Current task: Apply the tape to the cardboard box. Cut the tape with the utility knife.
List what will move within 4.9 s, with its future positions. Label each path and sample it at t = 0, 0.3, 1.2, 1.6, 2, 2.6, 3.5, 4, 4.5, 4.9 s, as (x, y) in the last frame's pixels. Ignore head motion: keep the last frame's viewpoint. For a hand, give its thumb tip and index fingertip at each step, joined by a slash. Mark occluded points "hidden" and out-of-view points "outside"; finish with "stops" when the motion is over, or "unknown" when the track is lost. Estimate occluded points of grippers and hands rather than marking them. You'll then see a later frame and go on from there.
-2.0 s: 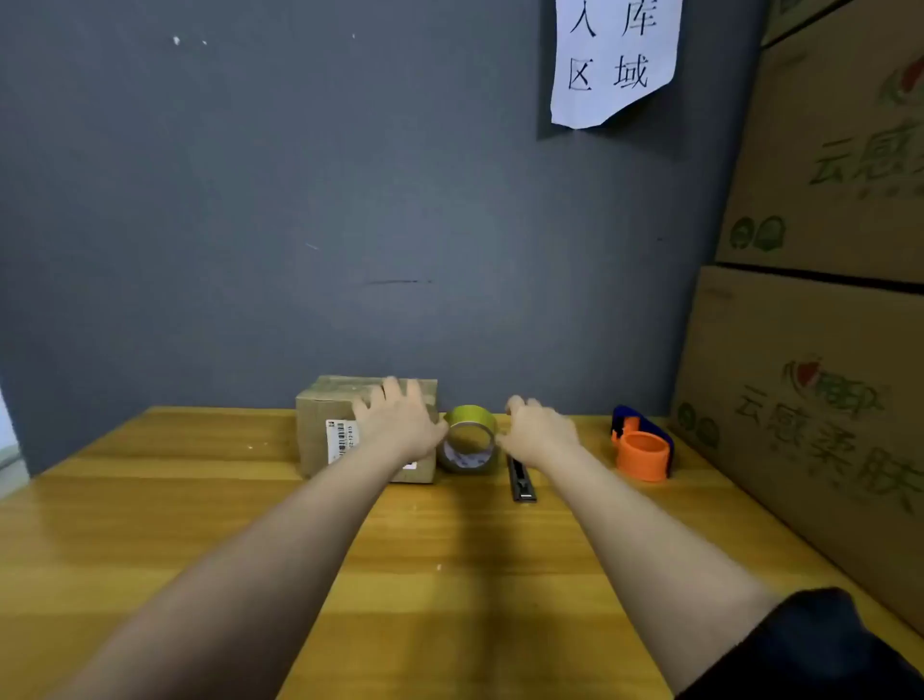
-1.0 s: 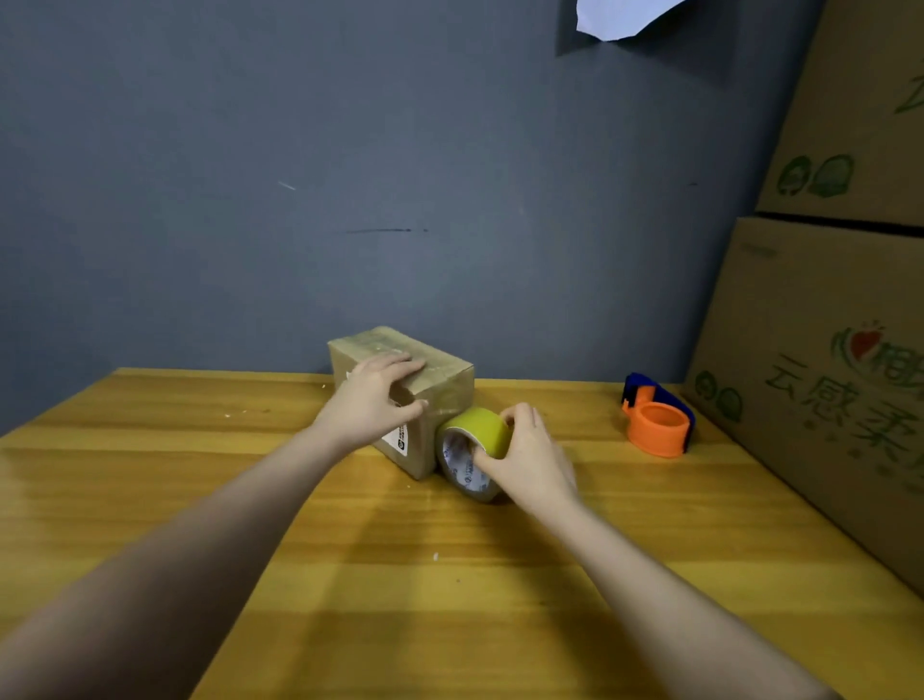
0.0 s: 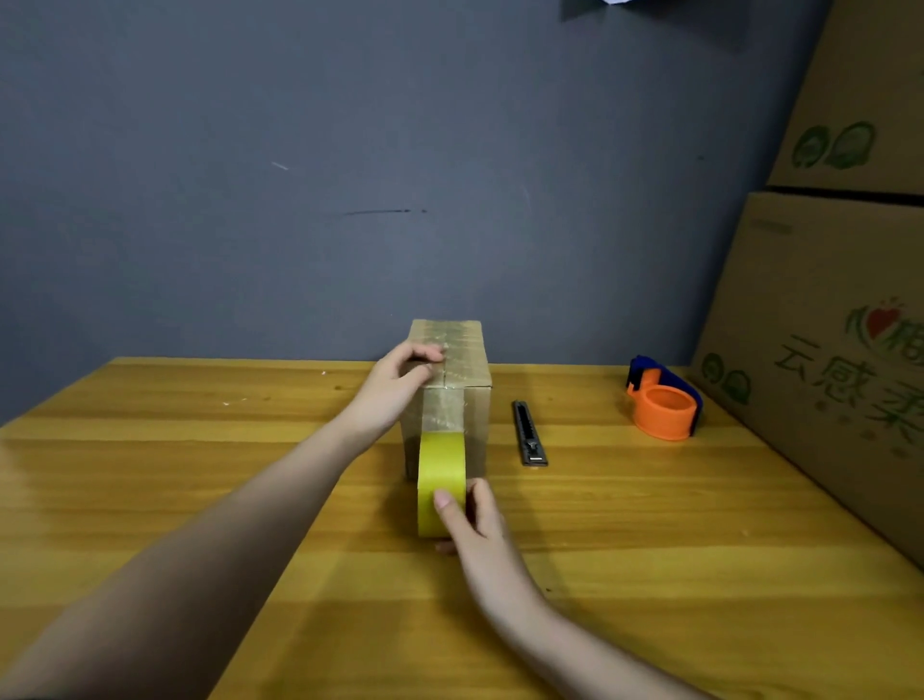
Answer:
black and silver utility knife: (527, 433) (527, 433) (550, 447) (572, 444) (572, 453) (574, 462) (596, 471) (602, 461) (548, 470) (497, 435)
left hand: (431, 368)/(445, 361) (444, 349)/(472, 343) (547, 444)/(552, 439) (572, 438)/(581, 449) (563, 443)/(568, 424) (556, 434)/(581, 433) (583, 454)/(608, 454) (550, 495)/(569, 486) (434, 424)/(408, 357) (451, 448)/(419, 359)
right hand: (435, 489)/(438, 490) (495, 485)/(491, 483) (546, 449)/(547, 444) (574, 483)/(585, 443) (565, 482)/(552, 457) (574, 468)/(572, 488) (591, 450)/(576, 477) (602, 449)/(584, 478) (546, 452)/(533, 485) (513, 447)/(515, 429)

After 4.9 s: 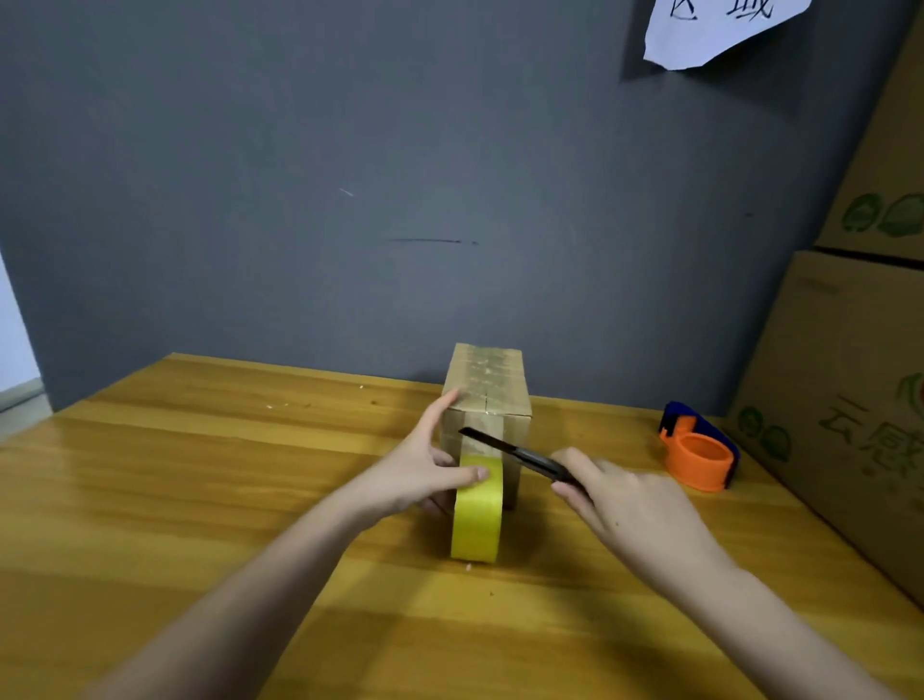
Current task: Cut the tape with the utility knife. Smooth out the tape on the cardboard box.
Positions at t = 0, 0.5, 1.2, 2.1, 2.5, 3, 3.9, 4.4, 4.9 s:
yellowish roll of packing tape: (478, 508) (478, 508) (474, 516) (609, 541) (608, 536) (624, 543) stops
black and silver utility knife: (540, 463) (529, 466) (567, 479) (706, 557) (703, 557) (722, 595) stops
left hand: (491, 471)/(466, 382) (494, 473)/(467, 384) (488, 487)/(457, 385) (658, 634)/(658, 600) (689, 545)/(669, 513) (517, 424)/(527, 411) (472, 397)/(489, 384) (481, 411)/(489, 383) (477, 447)/(486, 383)
right hand: (556, 477)/(556, 460) (557, 492)/(570, 472) (602, 517)/(614, 499) (701, 559)/(714, 549) (709, 550)/(713, 554) (543, 454)/(535, 477) (493, 440)/(474, 453) (490, 432)/(471, 452) (499, 433)/(500, 466)

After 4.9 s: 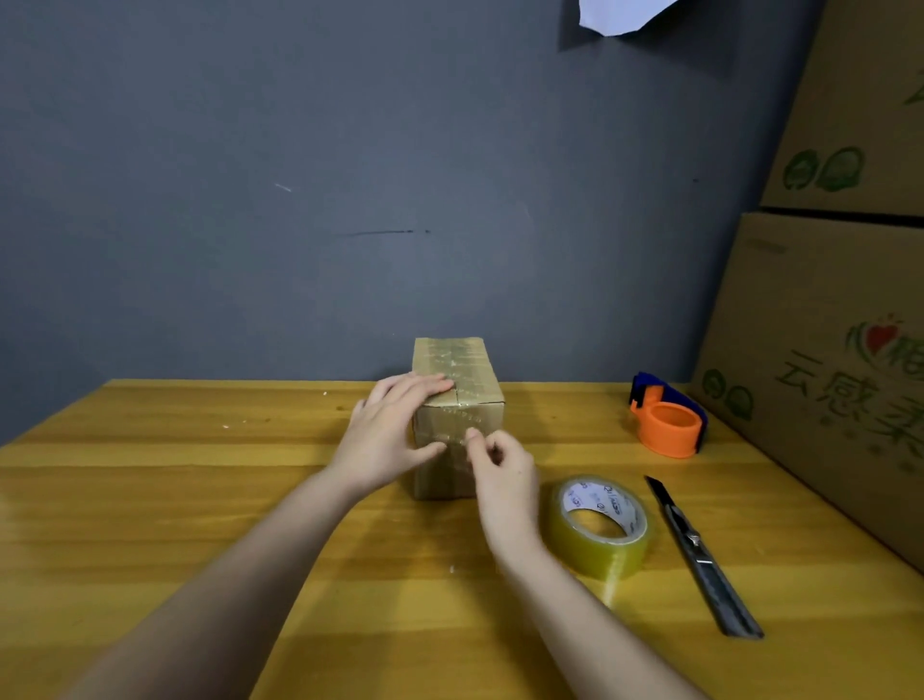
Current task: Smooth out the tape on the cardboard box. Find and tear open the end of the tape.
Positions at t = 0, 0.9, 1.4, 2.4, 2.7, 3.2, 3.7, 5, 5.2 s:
yellowish roll of packing tape: (599, 525) (599, 525) (599, 525) (599, 525) (599, 525) (599, 525) (599, 525) (594, 475) (586, 476)
left hand: (449, 443)/(452, 377) (469, 436)/(453, 379) (455, 405)/(457, 379) (445, 407)/(450, 375) (443, 406)/(450, 376) (448, 435)/(448, 377) (441, 426)/(438, 360) (590, 479)/(610, 459) (585, 470)/(608, 455)
right hand: (470, 427)/(475, 461) (469, 421)/(473, 379) (471, 408)/(473, 378) (450, 412)/(475, 380) (452, 406)/(476, 380) (449, 437)/(477, 382) (471, 444)/(499, 369) (606, 471)/(607, 425) (600, 477)/(607, 422)

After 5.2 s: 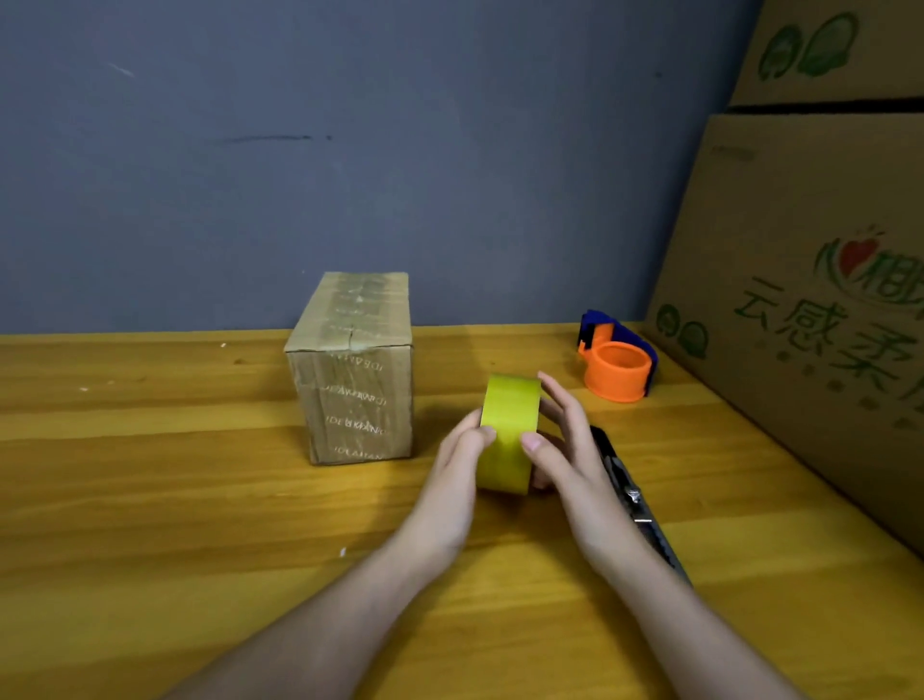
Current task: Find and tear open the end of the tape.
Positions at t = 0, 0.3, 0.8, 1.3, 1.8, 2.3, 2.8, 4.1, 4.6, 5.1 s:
left hand: (502, 427)/(534, 408) (490, 423)/(522, 414) (514, 458)/(541, 416) (484, 427)/(524, 424) (499, 437)/(535, 422) (507, 457)/(537, 422) (538, 469)/(513, 407) (533, 472)/(512, 400) (548, 476)/(522, 434) (558, 492)/(525, 426)
right hand: (520, 435)/(536, 367) (515, 449)/(532, 370) (530, 440)/(535, 372) (514, 448)/(536, 371) (518, 445)/(535, 371) (528, 441)/(540, 370) (520, 428)/(512, 387) (508, 445)/(522, 395) (534, 419)/(530, 418) (538, 422)/(537, 421)

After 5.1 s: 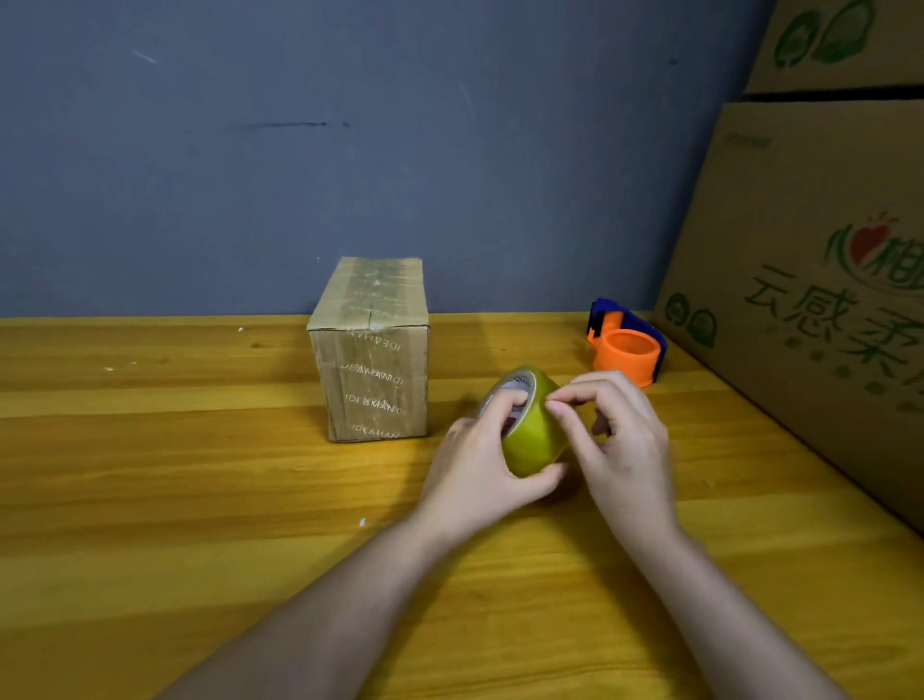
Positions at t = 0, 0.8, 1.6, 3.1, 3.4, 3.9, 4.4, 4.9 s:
yellowish roll of packing tape: (525, 420) (527, 407) (515, 444) (508, 509) (506, 504) (513, 503) (513, 508) (505, 506)
left hand: (570, 466)/(538, 404) (548, 431)/(531, 395) (548, 443)/(517, 427) (527, 374)/(505, 331) (536, 318)/(526, 317) (524, 316)/(516, 322) (508, 303)/(515, 325) (509, 302)/(519, 324)
right hand: (552, 399)/(550, 399) (529, 416)/(540, 416) (537, 364)/(549, 357) (520, 297)/(534, 292) (523, 299)/(537, 291) (548, 342)/(564, 302) (579, 316)/(606, 307) (547, 336)/(542, 314)

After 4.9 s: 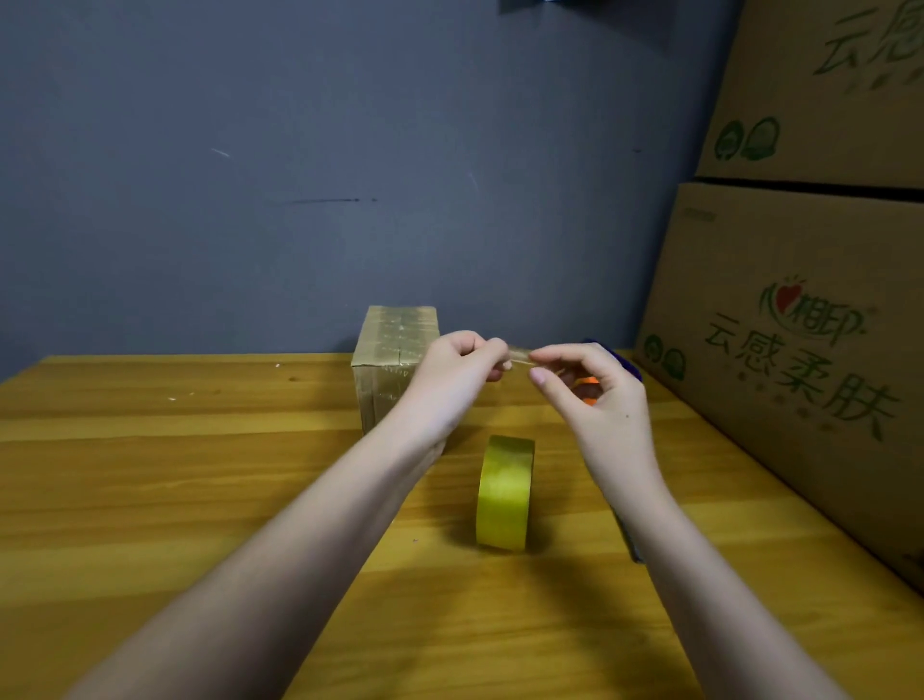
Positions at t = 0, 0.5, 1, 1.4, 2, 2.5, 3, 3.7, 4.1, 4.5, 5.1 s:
yellowish roll of packing tape: (505, 492) (512, 489) (510, 489) (511, 490) (511, 492) (512, 492) (511, 487) (503, 448) (502, 439) (510, 443) (505, 447)
left hand: (507, 347)/(514, 362) (515, 345)/(506, 372) (523, 369)/(526, 356) (516, 366)/(519, 372) (519, 363)/(519, 374) (513, 359)/(505, 374) (499, 431)/(500, 471) (519, 432)/(514, 457) (521, 444)/(520, 451) (531, 455)/(522, 463) (547, 493)/(529, 444)
right hand: (533, 370)/(530, 355) (535, 367)/(530, 363) (543, 363)/(539, 363) (531, 367)/(534, 345) (536, 366)/(526, 369) (540, 363)/(534, 367) (526, 363)/(535, 365) (544, 364)/(545, 373) (522, 387)/(517, 400) (509, 426)/(498, 421) (525, 350)/(485, 379)

